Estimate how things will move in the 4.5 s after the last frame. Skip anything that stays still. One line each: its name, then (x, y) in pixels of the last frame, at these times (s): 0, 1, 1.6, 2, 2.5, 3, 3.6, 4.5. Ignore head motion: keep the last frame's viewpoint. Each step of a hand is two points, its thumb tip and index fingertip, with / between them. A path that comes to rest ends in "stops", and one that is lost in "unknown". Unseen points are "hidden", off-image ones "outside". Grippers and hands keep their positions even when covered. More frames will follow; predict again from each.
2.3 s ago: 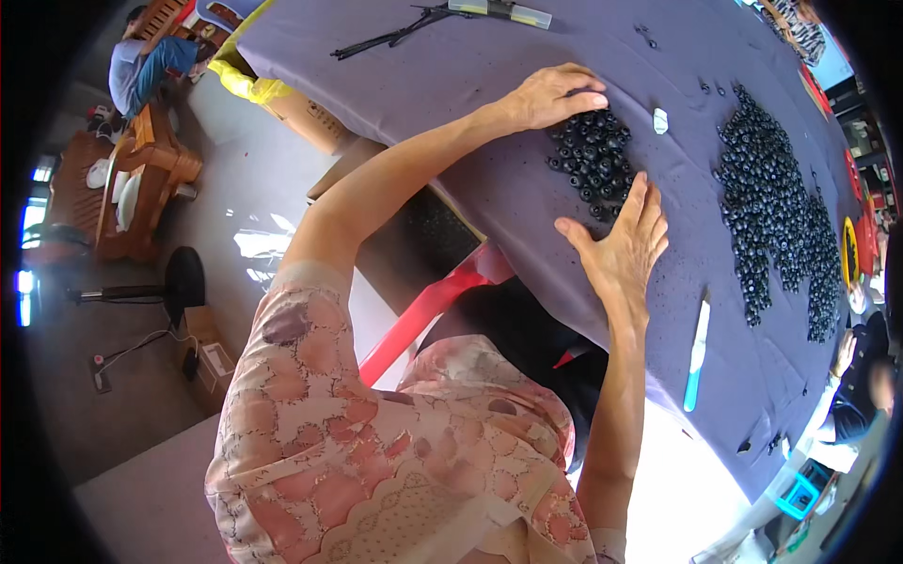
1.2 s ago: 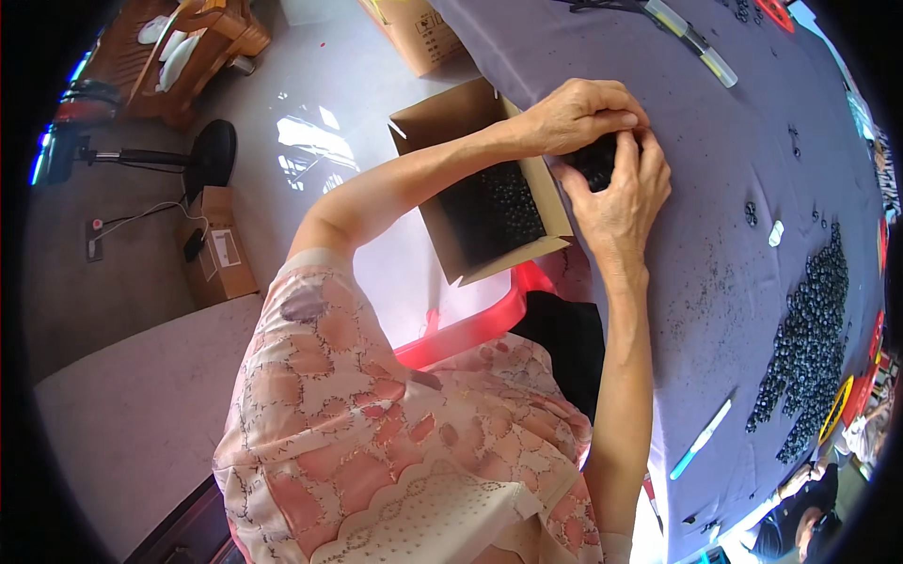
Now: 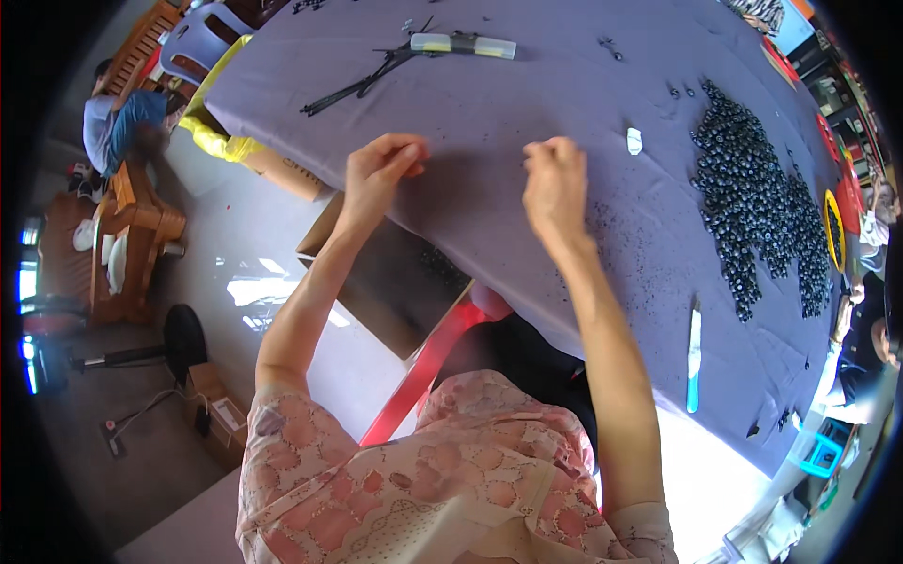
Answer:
small knife with blue and white handle: (694, 357) (649, 288) (622, 255) (682, 224) (662, 227) (654, 221) (634, 218) (627, 211)
black plastic cap: hidden hidden hidden (604, 158) (609, 177) (622, 184) (618, 187) (612, 181)
left hand: (413, 147)/(422, 143) (536, 185)/(545, 180) (583, 120)/(586, 117) (589, 156)/(605, 139) (602, 191)/(611, 158) (609, 190)/(615, 161) (601, 200)/(611, 170) (594, 190)/(600, 166)
right hand: (540, 164)/(532, 151) (632, 271)/(644, 253) (625, 265)/(631, 248) (690, 216)/(684, 205) (671, 220)/(661, 191) (654, 231)/(644, 205) (620, 231)/(632, 196) (618, 221)/(623, 191)

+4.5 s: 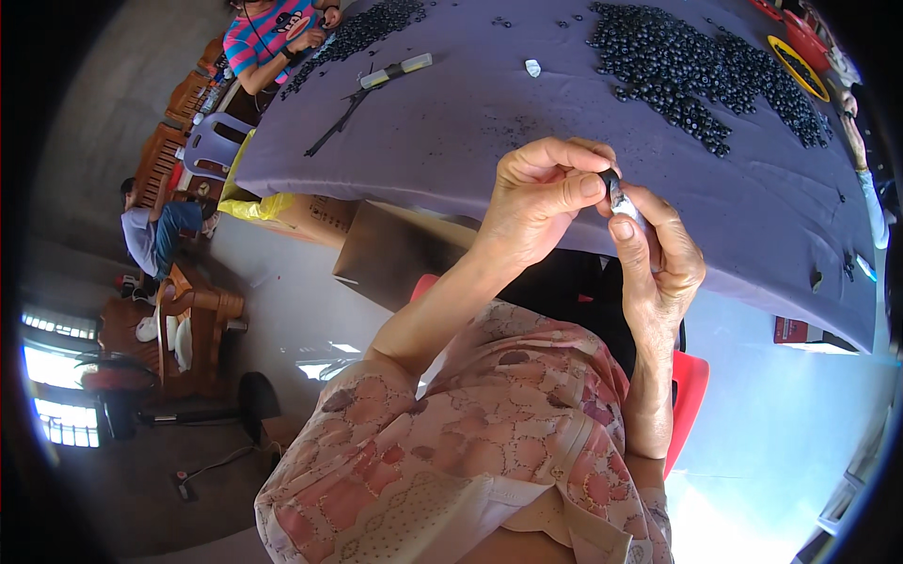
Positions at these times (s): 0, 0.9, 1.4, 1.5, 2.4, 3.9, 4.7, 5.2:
small knife with blue and white handle: (625, 210) (619, 209) (619, 203) (622, 206) (624, 198) (657, 178) (630, 215) (629, 213)
black plastic cap: (608, 179) (605, 180) (605, 185) (607, 186) (605, 182) (493, 123) stops
black plastic cap: hidden hidden hidden hidden hidden (644, 153) (615, 177) (614, 179)
left hand: (591, 189)/(597, 165) (592, 194)/(592, 171) (593, 196)/(591, 176) (594, 196)/(592, 177) (588, 190)/(595, 165) (634, 142)/(648, 142) (610, 190)/(600, 147) (612, 194)/(601, 149)
right hand: (616, 220)/(620, 190) (613, 216)/(614, 194) (614, 213)/(613, 192) (616, 215)/(613, 192) (621, 205)/(620, 184) (656, 182)/(650, 168) (620, 224)/(632, 194) (620, 225)/(630, 196)

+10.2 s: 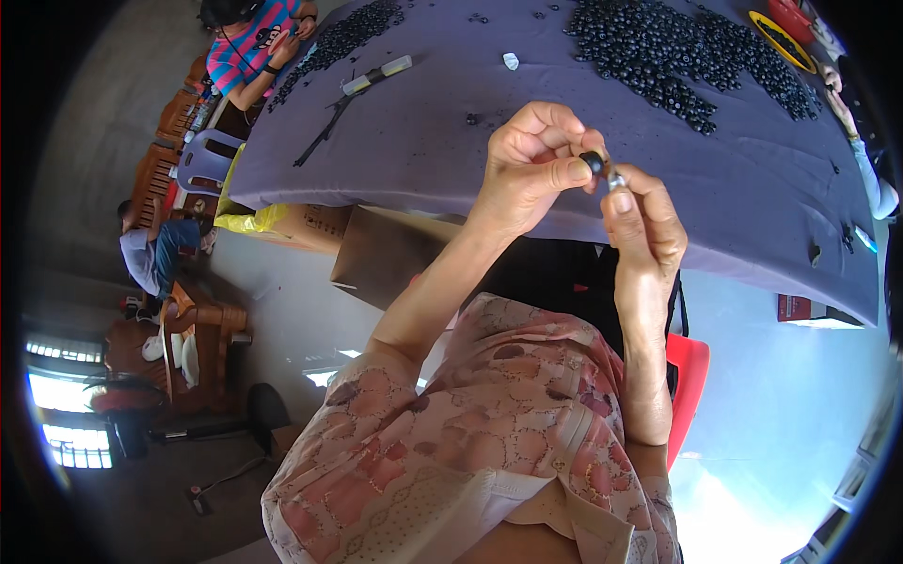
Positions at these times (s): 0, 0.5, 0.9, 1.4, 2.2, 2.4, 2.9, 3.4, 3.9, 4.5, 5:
small knife with blue and white handle: (617, 183) (627, 172) (635, 171) (660, 172) (643, 185) (645, 190) (634, 196) (629, 199) (626, 197) (635, 195) (648, 188)
black plastic cap: (591, 164) (510, 139) (477, 131) hidden hidden hidden hidden hidden hidden hidden hidden
black plastic cap: hidden hidden hidden hidden (613, 153) (621, 160) (614, 167) (610, 168) (607, 169) (618, 178) (619, 178)
left hand: (584, 170)/(579, 124) (571, 145)/(584, 130) (479, 128)/(487, 119) (638, 92)/(640, 88) (593, 149)/(611, 133) (600, 158)/(620, 141) (598, 168)/(613, 147) (593, 168)/(610, 153) (595, 168)/(601, 153) (604, 179)/(601, 165) (606, 181)/(603, 171)
right hand: (621, 190)/(609, 175) (629, 175)/(616, 169) (640, 168)/(625, 162) (665, 171)/(650, 165) (641, 192)/(646, 162) (639, 196)/(653, 175) (626, 206)/(638, 185) (621, 204)/(630, 181) (621, 200)/(627, 181) (631, 200)/(637, 183) (629, 185)/(633, 175)

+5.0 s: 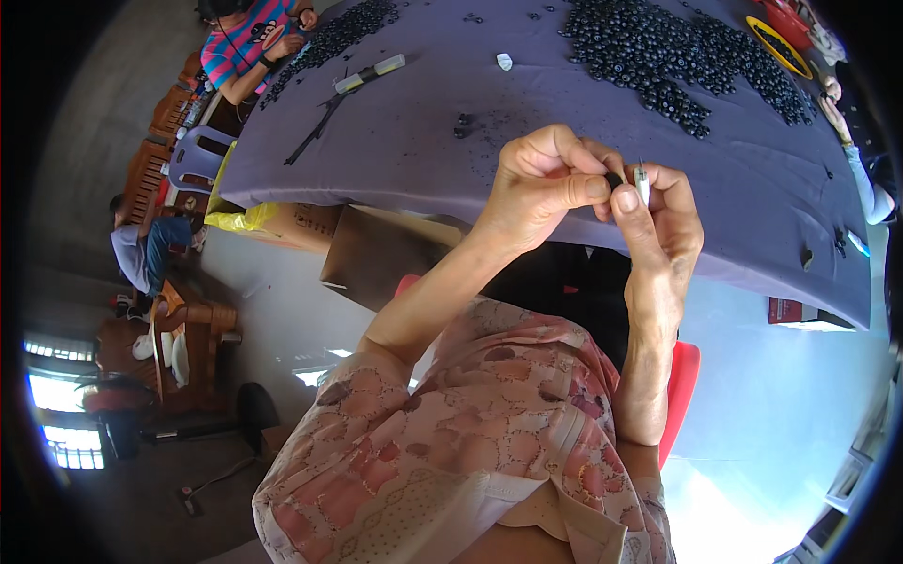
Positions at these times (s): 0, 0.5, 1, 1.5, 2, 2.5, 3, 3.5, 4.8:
small knife with blue and white handle: (642, 192) (643, 212) (641, 205) (634, 185) (648, 188) (664, 194) (636, 190) (621, 200) (619, 200)
left hand: (599, 185)/(597, 174) (601, 184)/(595, 174) (601, 183)/(596, 171) (534, 149)/(540, 136) (592, 119)/(597, 111) (642, 107)/(643, 108) (586, 165)/(601, 140) (585, 171)/(597, 147) (592, 183)/(597, 159)
right hand: (622, 189)/(627, 179) (626, 188)/(629, 181) (626, 187)/(627, 177) (618, 187)/(622, 177) (632, 186)/(636, 179) (649, 187)/(654, 182) (628, 200)/(636, 173) (614, 211)/(630, 191) (612, 206)/(618, 187)

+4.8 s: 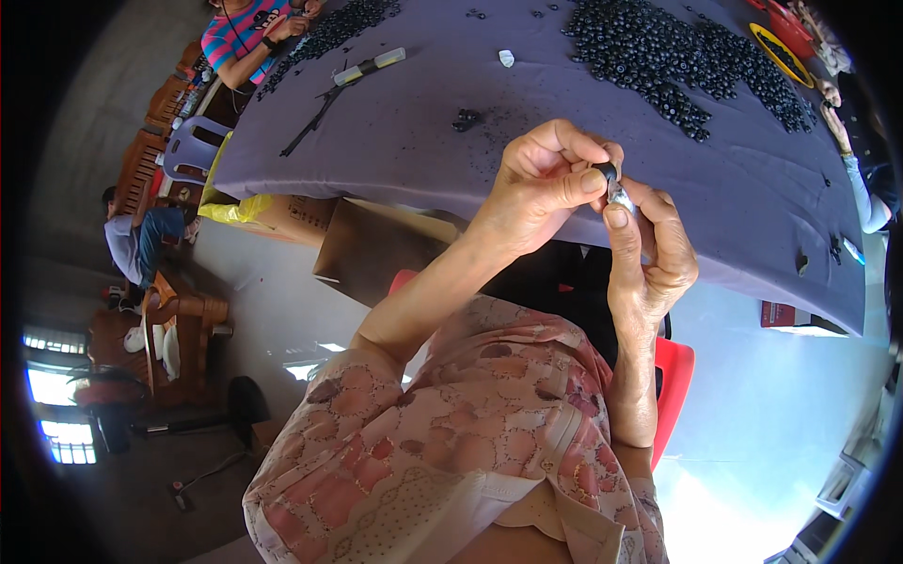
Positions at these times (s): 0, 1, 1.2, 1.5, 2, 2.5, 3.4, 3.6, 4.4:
small knife with blue and white handle: (621, 200) (624, 202) (623, 200) (622, 197) (632, 191) (644, 177) (745, 146) (730, 92) (658, 70)
large bunch of black plastic caps: hidden hidden hidden hidden hidden hidden (650, 86) (650, 86) (635, 100)
left hand: (595, 183)/(601, 158) (597, 179)/(605, 157) (597, 182)/(604, 157) (598, 182)/(602, 158) (600, 180)/(607, 158) (606, 181)/(611, 161) (529, 78)/(535, 66) (591, 35)/(587, 24) (629, 61)/(619, 52)
right hand: (614, 205)/(621, 187) (618, 209)/(625, 192) (617, 207)/(624, 188) (616, 202)/(622, 185) (631, 197)/(627, 179) (629, 176)/(633, 175) (735, 141)/(741, 133) (721, 90)/(720, 78) (651, 69)/(650, 57)

